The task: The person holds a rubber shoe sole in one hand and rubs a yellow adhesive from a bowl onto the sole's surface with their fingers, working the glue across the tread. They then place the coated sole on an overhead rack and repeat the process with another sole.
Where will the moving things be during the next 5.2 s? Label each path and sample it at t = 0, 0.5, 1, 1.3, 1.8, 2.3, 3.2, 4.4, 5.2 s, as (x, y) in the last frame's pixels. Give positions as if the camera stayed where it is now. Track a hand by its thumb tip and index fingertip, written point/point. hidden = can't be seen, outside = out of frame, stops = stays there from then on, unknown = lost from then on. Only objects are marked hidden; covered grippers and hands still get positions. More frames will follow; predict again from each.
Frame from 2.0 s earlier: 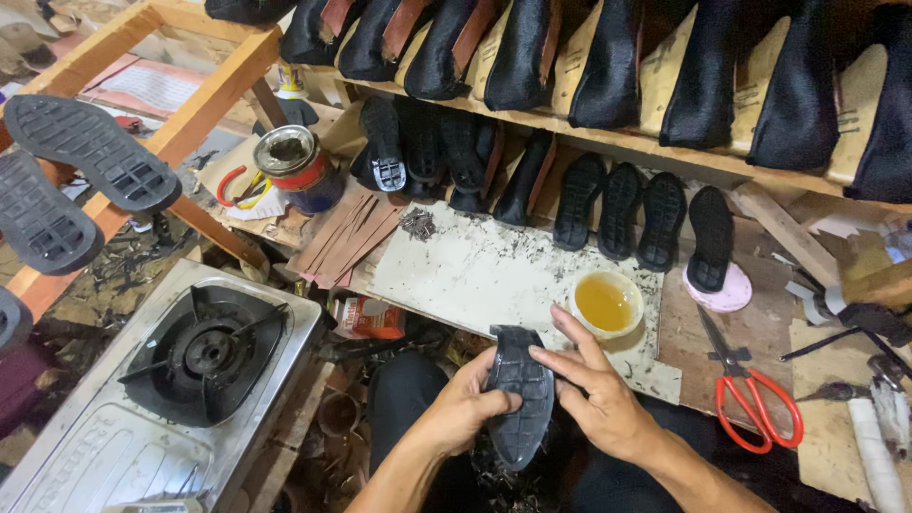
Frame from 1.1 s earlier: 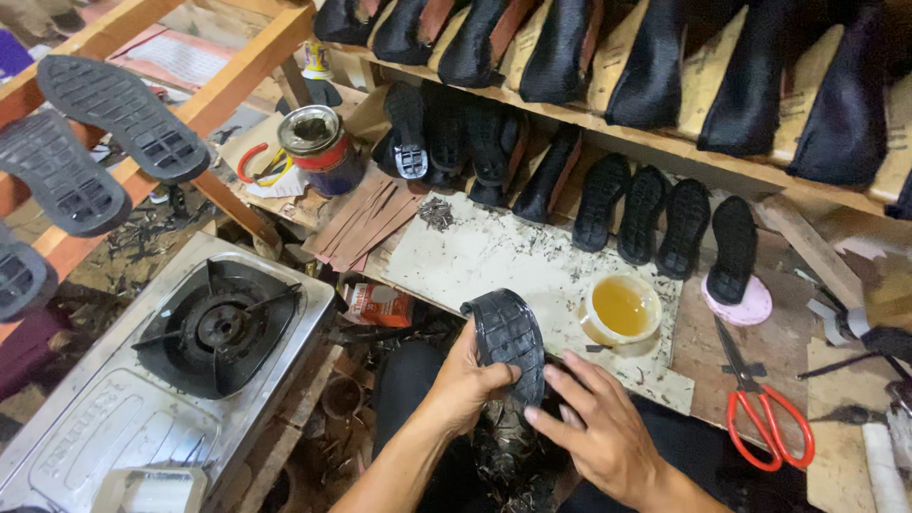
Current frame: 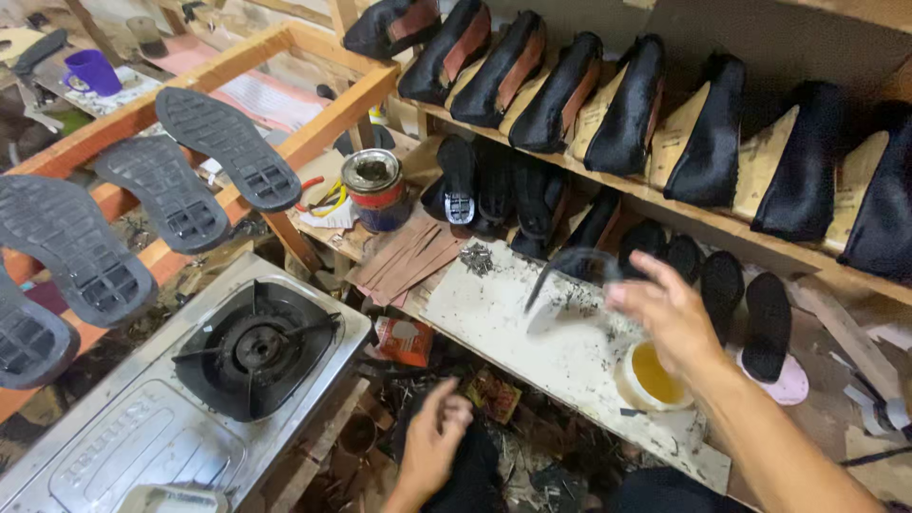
black rubber shoe sole: (573, 271) (572, 214) stops
black rubber shoe sole: (767, 328) (767, 328) (767, 328) (767, 328) (778, 311) (549, 401) (568, 474) (542, 444) (559, 423)
left hand: (466, 411)/(452, 376) (475, 409)/(473, 409) (493, 421)/(468, 431) (478, 414)/(466, 421) (481, 420)/(475, 400) (519, 395)/(524, 364) (570, 459)/(585, 429) (541, 444)/(547, 422) (562, 463)/(566, 411)
right hand: (615, 289)/(632, 253) (553, 247)/(597, 190) (599, 298)/(632, 247) (621, 275)/(652, 242) (738, 333)/(767, 311) (601, 475)/(613, 412) (623, 444)/(597, 414) (636, 416)/(654, 375) (580, 490)/(598, 428)

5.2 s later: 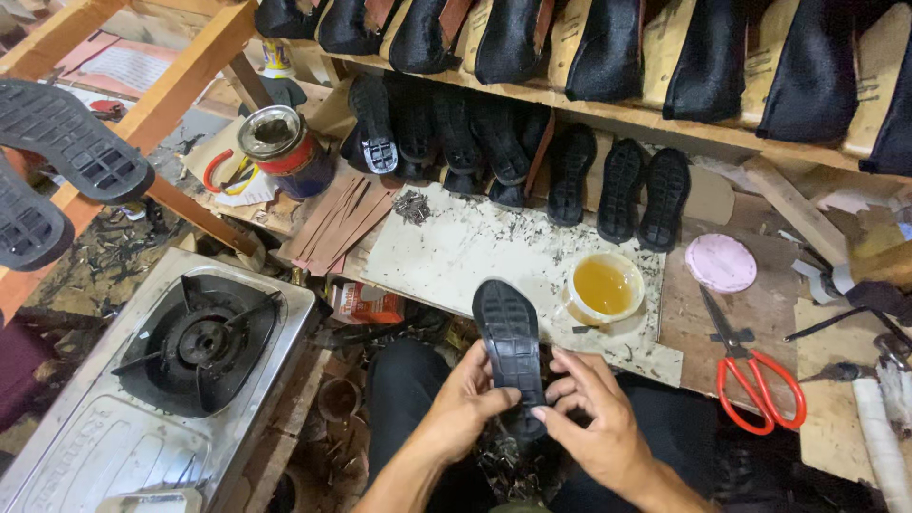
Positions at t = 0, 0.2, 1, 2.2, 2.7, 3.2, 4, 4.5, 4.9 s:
black rubber shoe sole: (510, 356) (514, 381) (495, 342) (500, 373) (521, 390) (522, 379) (504, 369) (502, 355) (496, 331)
left hand: (516, 393)/(517, 342) (514, 408)/(522, 351) (501, 352)/(492, 307) (496, 389)/(510, 348) (508, 393)/(529, 331) (513, 386)/(523, 332) (504, 394)/(514, 336) (507, 386)/(507, 318) (506, 358)/(495, 300)
right hand: (538, 414)/(550, 352) (558, 392)/(551, 345) (550, 424)/(517, 415) (590, 328)/(606, 304) (572, 369)/(534, 343) (571, 393)/(537, 379) (561, 392)/(525, 371) (564, 384)/(535, 383) (560, 399)/(529, 393)

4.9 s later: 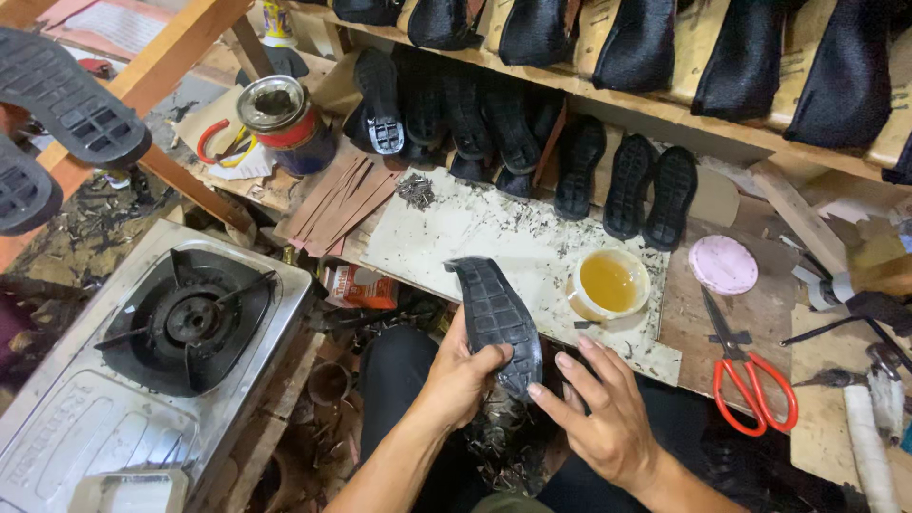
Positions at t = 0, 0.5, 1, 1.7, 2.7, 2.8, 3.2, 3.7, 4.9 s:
black rubber shoe sole: (499, 322) (503, 330) (525, 383) (606, 315) (762, 223) stops
black rubber shoe sole: (670, 198) (670, 198) (670, 198) (670, 198) (676, 190) (679, 189) (640, 232) (447, 365) (490, 346)
left hand: (508, 350)/(498, 291) (509, 360)/(506, 294) (505, 420)/(530, 355) (439, 359)/(443, 310) (454, 367)/(455, 352) (451, 370)/(453, 357) (470, 353)/(461, 317) (448, 352)/(459, 344) (485, 332)/(492, 312)
right hand: (561, 393)/(531, 386) (556, 402)/(519, 396) (596, 399)/(571, 346) (646, 360)/(657, 268) (629, 226)/(659, 195) (636, 226)/(664, 193) (628, 288)/(667, 233) (585, 337)/(599, 296) (547, 407)/(533, 386)

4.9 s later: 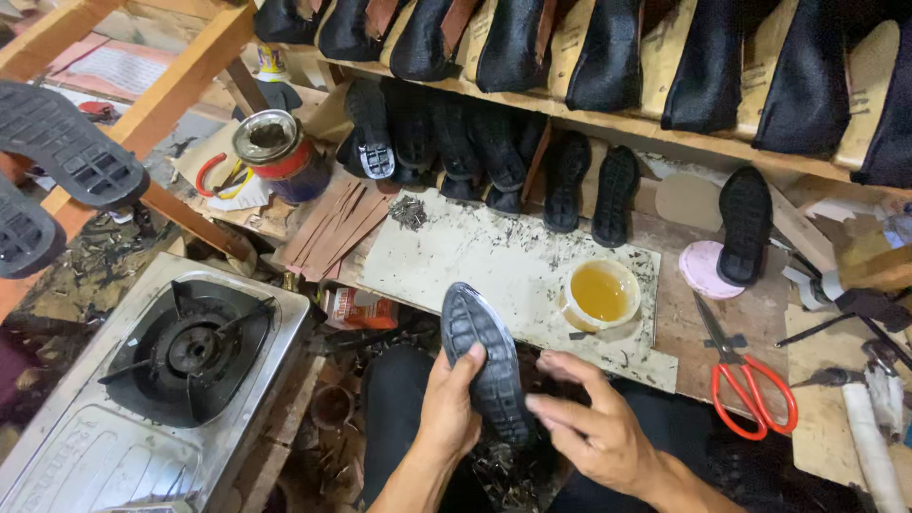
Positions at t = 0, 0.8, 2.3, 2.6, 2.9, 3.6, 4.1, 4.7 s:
black rubber shoe sole: (487, 362) (504, 384) (545, 413) (525, 393) (508, 380) (526, 397) (507, 366) (493, 391)
left hand: (481, 349)/(487, 329) (506, 419)/(517, 357) (469, 401)/(503, 372) (536, 404)/(533, 350) (505, 384)/(508, 335) (517, 391)/(539, 339) (495, 355)/(505, 335) (494, 411)/(499, 353)
right hand: (545, 421)/(530, 400) (563, 401)/(540, 363) (593, 360)/(601, 288) (546, 372)/(543, 320) (585, 345)/(599, 303) (590, 342)/(554, 323) (599, 360)/(568, 353) (590, 354)/(589, 352)

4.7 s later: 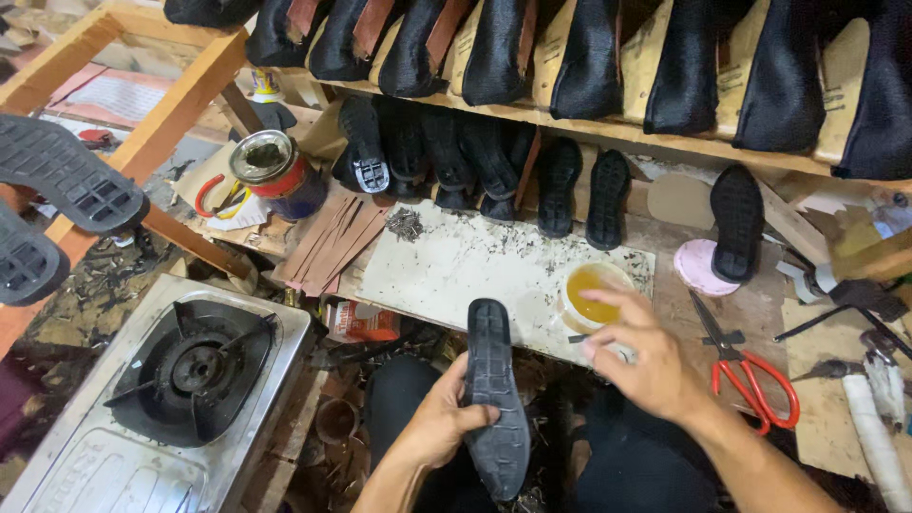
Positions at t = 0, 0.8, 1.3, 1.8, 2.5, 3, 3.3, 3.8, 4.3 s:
black rubber shoe sole: (494, 396) (503, 380) (506, 370) (498, 364) (535, 404) (680, 207) (679, 202) (684, 218) (684, 218)
black rubber shoe sole: (607, 200) (607, 200) (607, 200) (607, 200) (607, 200) (607, 200) (607, 200) (608, 189) (516, 271)
left hand: (496, 417)/(499, 358) (508, 423)/(515, 363) (510, 399)/(509, 340) (502, 395)/(505, 340) (465, 422)/(478, 359) (452, 402)/(453, 368) (447, 404)/(450, 372) (457, 396)/(454, 370) (441, 364)/(446, 324)
right hand: (589, 354)/(587, 353) (555, 399)/(538, 367) (562, 386)/(532, 361) (552, 430)/(524, 423) (617, 420)/(584, 328) (662, 236)/(720, 186) (652, 228)/(697, 198) (573, 233)/(588, 180) (542, 364)/(537, 301)

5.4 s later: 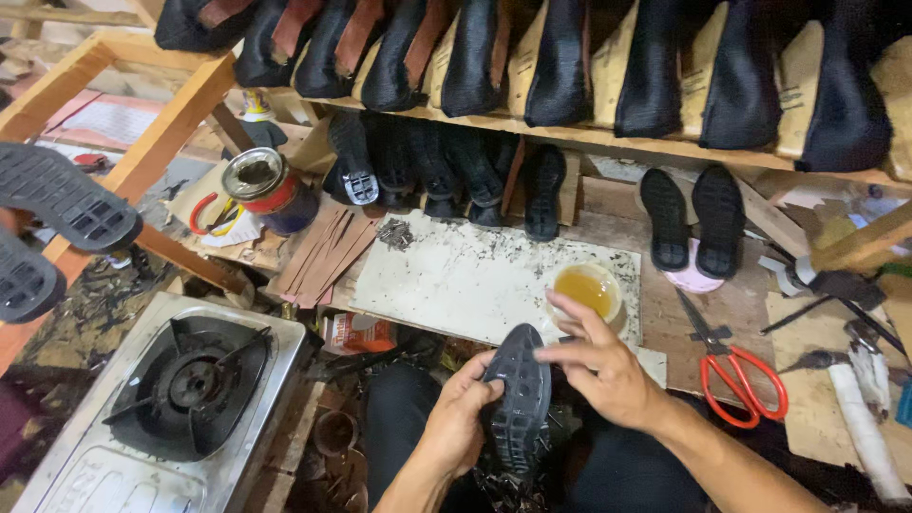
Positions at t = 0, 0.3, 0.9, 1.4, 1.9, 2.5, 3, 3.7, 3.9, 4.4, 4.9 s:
black rubber shoe sole: (519, 399) (520, 400) (507, 383) (488, 356) (481, 361) (505, 378) (511, 373) (492, 344) (483, 325) (540, 422) (497, 392)
left hand: (497, 387)/(514, 359) (503, 387)/(521, 359) (489, 364)/(503, 333) (454, 336)/(469, 316) (478, 383)/(479, 344) (511, 404)/(510, 358) (509, 402)/(515, 345) (504, 360)/(489, 314) (521, 385)/(492, 327) (501, 424)/(531, 378) (502, 394)/(500, 343)
right hand: (567, 373)/(535, 362) (568, 356)/(544, 341) (565, 387)/(534, 386) (528, 410)/(522, 362) (558, 333)/(574, 285) (563, 386)/(540, 352) (555, 385)/(525, 370) (545, 414)/(511, 411) (538, 391)/(550, 326) (568, 368)/(571, 280) (567, 337)/(580, 295)

